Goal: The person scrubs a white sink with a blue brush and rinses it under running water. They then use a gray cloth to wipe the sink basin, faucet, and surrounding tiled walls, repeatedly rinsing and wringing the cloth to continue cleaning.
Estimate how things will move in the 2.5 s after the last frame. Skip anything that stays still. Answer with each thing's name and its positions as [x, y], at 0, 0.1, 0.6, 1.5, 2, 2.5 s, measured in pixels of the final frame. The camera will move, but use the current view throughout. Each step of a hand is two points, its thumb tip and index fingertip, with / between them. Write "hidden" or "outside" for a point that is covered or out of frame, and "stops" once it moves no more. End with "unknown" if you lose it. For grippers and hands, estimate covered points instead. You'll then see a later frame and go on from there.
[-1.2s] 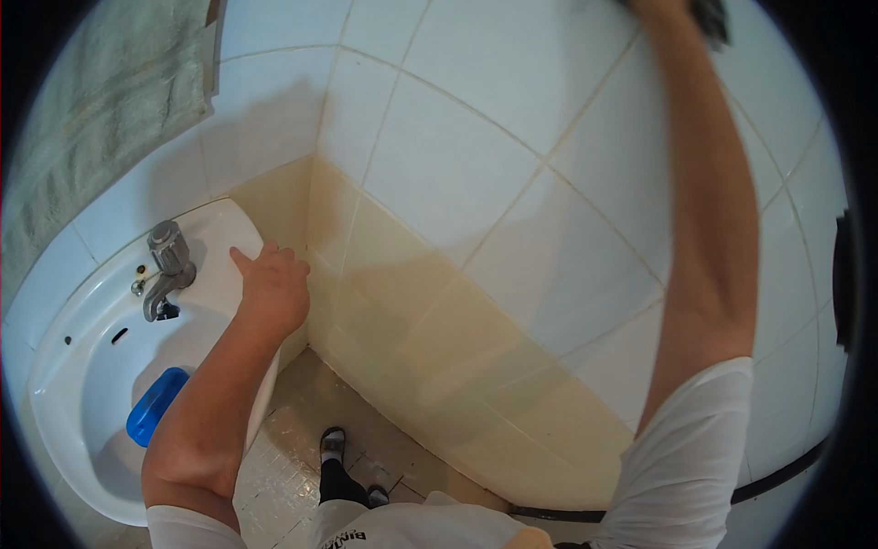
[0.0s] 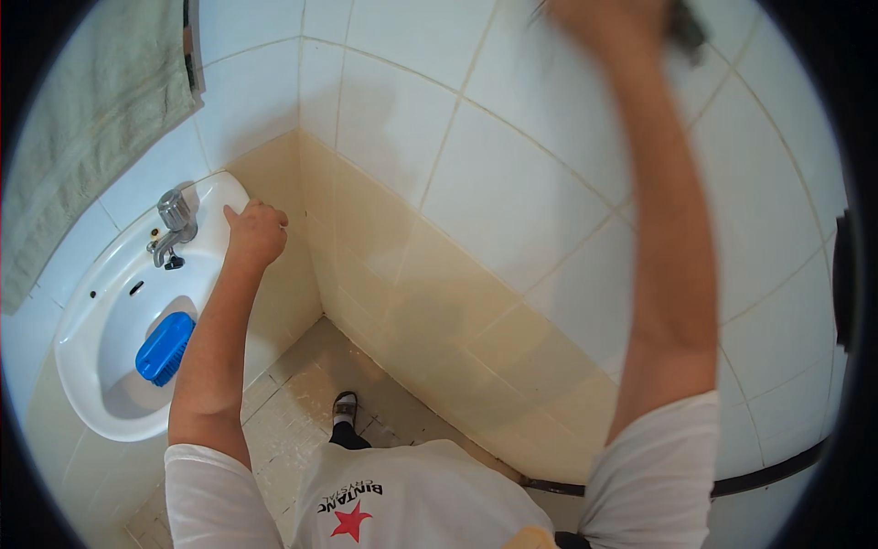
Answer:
gray cloth: [658, 21] [496, 93] [550, 220] [649, 338] hidden [682, 364]
right hand: [519, 30]/[504, 10] [462, 124]/[448, 96] [527, 251]/[514, 228] [631, 347]/[620, 328] unknown

